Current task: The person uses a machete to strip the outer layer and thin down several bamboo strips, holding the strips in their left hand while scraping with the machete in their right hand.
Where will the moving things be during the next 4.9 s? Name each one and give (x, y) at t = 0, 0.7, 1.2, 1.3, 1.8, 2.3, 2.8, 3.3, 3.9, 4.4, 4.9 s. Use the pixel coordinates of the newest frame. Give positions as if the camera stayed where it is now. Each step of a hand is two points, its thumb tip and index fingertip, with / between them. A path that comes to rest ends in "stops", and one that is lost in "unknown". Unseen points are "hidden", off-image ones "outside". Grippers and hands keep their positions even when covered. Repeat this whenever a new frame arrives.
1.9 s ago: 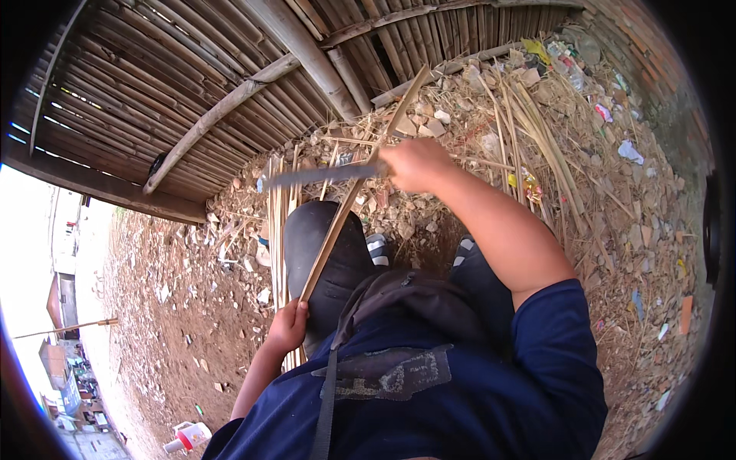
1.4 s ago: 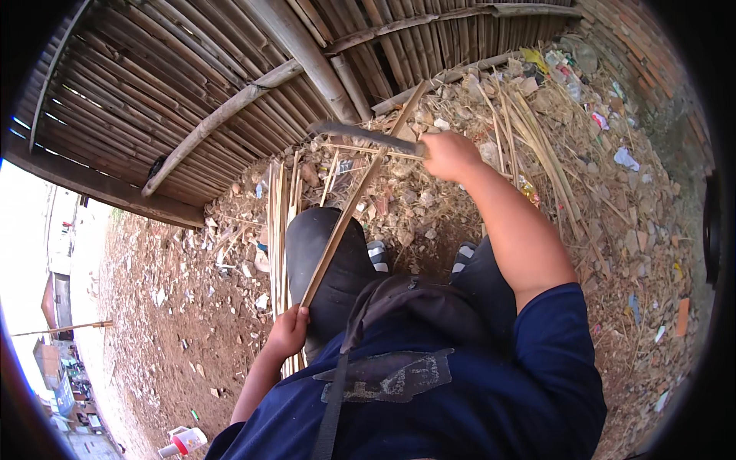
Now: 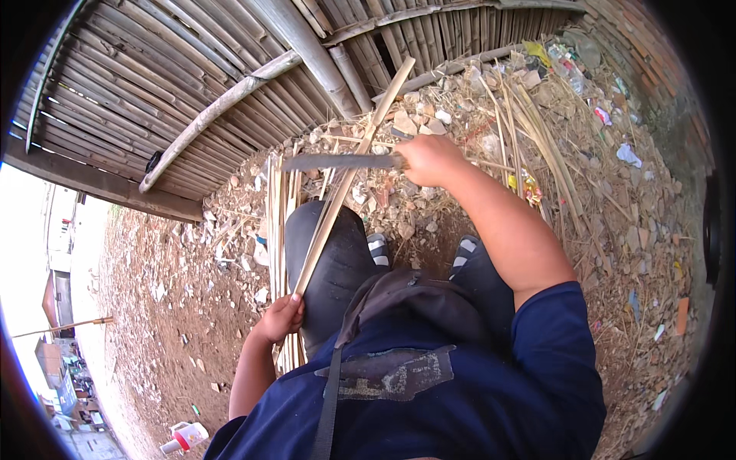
machete with wooden handle: (354, 161) (370, 144) (366, 150) (376, 147) (337, 213) (357, 140) (377, 150) (351, 191) (372, 144) (384, 149) (389, 145)
long thin bamboo strip: (346, 182) (354, 180) (346, 185) (351, 186) (345, 178) (342, 175) (355, 194) (348, 186) (356, 181) (361, 191) (357, 186)
right hand: (414, 173)/(406, 168) (428, 159)/(423, 147) (417, 174)/(413, 164) (423, 165)/(421, 154) (396, 198)/(389, 192) (417, 161)/(414, 154) (429, 162)/(424, 158) (410, 190)/(405, 188) (424, 168)/(425, 152) (431, 159)/(428, 146) (434, 158)/(440, 145)

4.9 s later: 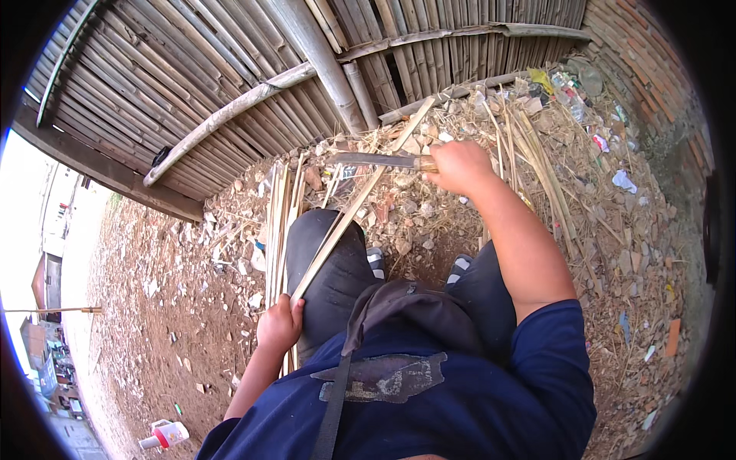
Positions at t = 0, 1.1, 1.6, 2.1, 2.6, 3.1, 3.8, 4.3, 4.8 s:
machete with wooden handle: (393, 161) (365, 171) (399, 116) (410, 124) (361, 183) (343, 218) (351, 210) (418, 107) (454, 114)
long thin bamboo strip: (360, 199) (352, 195) (349, 185) (359, 196) (350, 193) stops
right hand: (435, 176)/(441, 164) (417, 177)/(417, 176) (437, 153)/(439, 150) (444, 162)/(444, 157) (415, 183)/(415, 179) (399, 194)/(396, 192) (411, 192)/(409, 188) (462, 145)/(470, 137) (470, 154)/(481, 146)

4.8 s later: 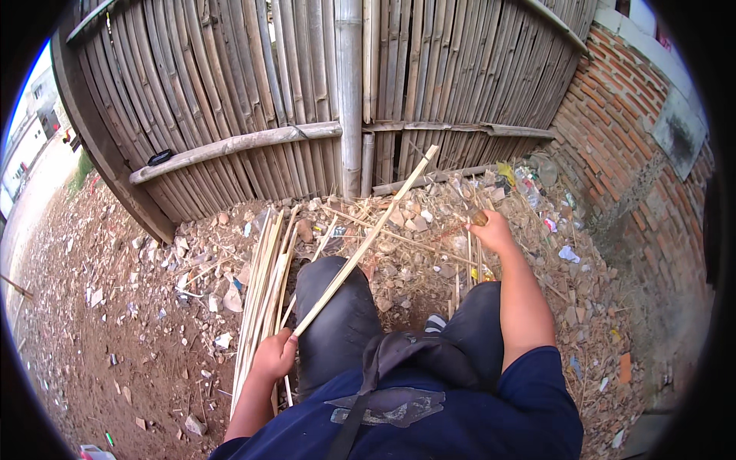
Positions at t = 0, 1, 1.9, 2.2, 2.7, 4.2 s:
machete with wooden handle: (460, 195) (440, 160) (371, 205) (388, 216) (385, 239) (390, 220)
right hand: (467, 226)/(474, 222) (450, 202)/(460, 198) (414, 232)/(419, 224) (431, 241)/(435, 234) (432, 254)/(430, 245) (427, 248)/(425, 244)

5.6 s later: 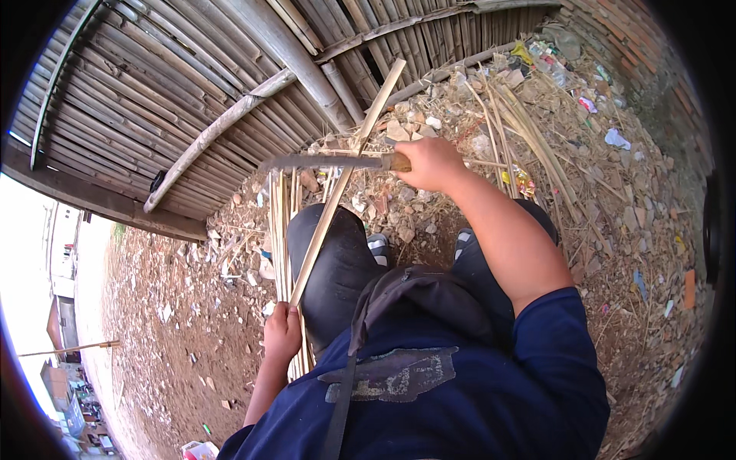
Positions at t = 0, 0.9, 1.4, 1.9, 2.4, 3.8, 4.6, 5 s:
machete with wooden handle: (347, 161) (343, 175) (356, 148) (384, 135) (373, 140) (384, 113) (338, 207) (363, 149)
long thin bamboo strip: (342, 184) (339, 185) (343, 182) (348, 195) (337, 195) (321, 200) (337, 186) (347, 194)
left hand: (294, 307)/(292, 315) (294, 299)/(291, 310) (293, 298)/(289, 308) (285, 300)/(279, 312) (279, 309)/(275, 320) (260, 326)/(259, 337) (284, 308)/(287, 322) (289, 308)/(286, 319)
right hand: (402, 172)/(405, 162) (388, 189)/(400, 172) (410, 171)/(410, 161) (431, 151)/(430, 148) (421, 164)/(422, 160) (436, 143)/(438, 142) (400, 194)/(397, 183) (420, 172)/(419, 166)

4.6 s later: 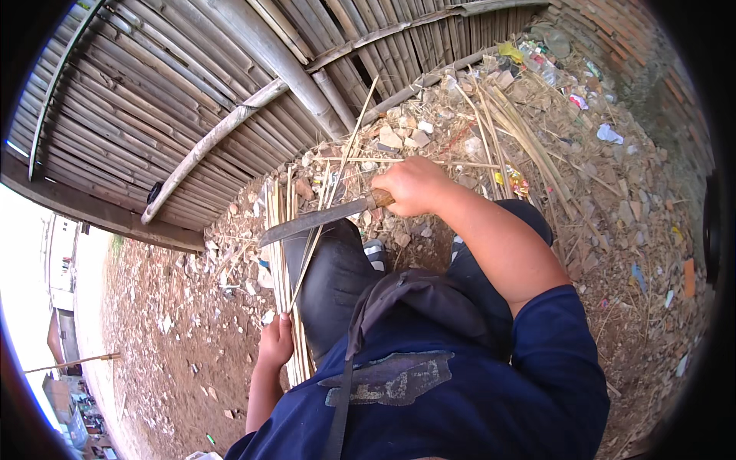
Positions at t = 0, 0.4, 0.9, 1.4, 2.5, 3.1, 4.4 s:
machete with wooden handle: (333, 214) (357, 156) (364, 138) (372, 124) (385, 127) (349, 173) (368, 158)
long thin bamboo strip: (332, 193) (343, 200) (344, 197) (346, 191) (353, 202) (350, 200) (347, 202)
left hand: (283, 315)/(287, 328) (288, 315)/(286, 326) (287, 312)/(288, 326) (293, 312)/(295, 325) (297, 313)/(288, 326) (300, 315)/(291, 325) (303, 311)/(293, 323)
right hand: (395, 199)/(391, 188) (413, 177)/(413, 170) (412, 168)/(416, 166) (416, 159)/(421, 153) (424, 158)/(428, 156) (412, 181)/(410, 176) (423, 170)/(422, 167)

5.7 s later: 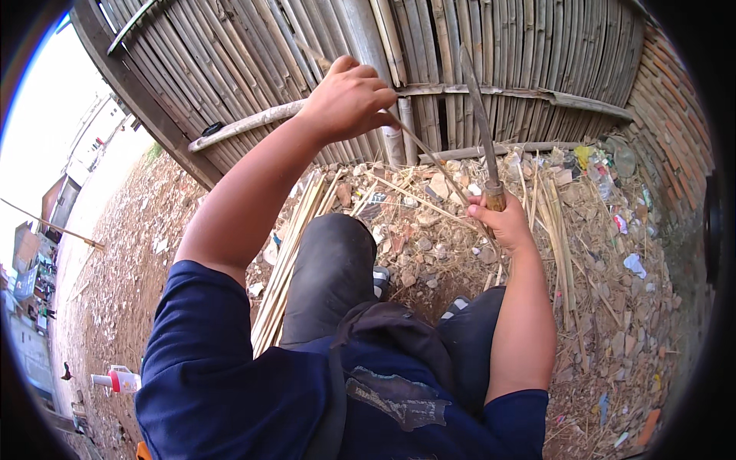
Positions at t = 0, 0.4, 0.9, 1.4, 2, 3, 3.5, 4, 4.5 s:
machete with wooden handle: (485, 136) (545, 123) (613, 189) (537, 183) (423, 179) (368, 218) (376, 218) (384, 204) (468, 142)
long thin bamboo strip: (414, 138) (489, 137) (559, 177) (482, 130) (413, 177) (396, 195) (394, 214) (380, 210) (366, 188)
left hand: (393, 126)/(382, 107) (461, 196)/(448, 138) (487, 244)/(481, 241) (428, 189)/(406, 198) (349, 256)/(330, 262) (298, 269)/(292, 282) (280, 278)/(274, 291) (261, 281)/(255, 294) (246, 275)/(240, 288)
right hand: (471, 207)/(475, 194) (499, 187)/(507, 189) (562, 185)/(566, 190) (523, 206)/(530, 206) (457, 221)/(461, 217) (421, 229)/(430, 225) (435, 228)/(438, 225) (440, 223)/(445, 217) (477, 197)/(487, 199)

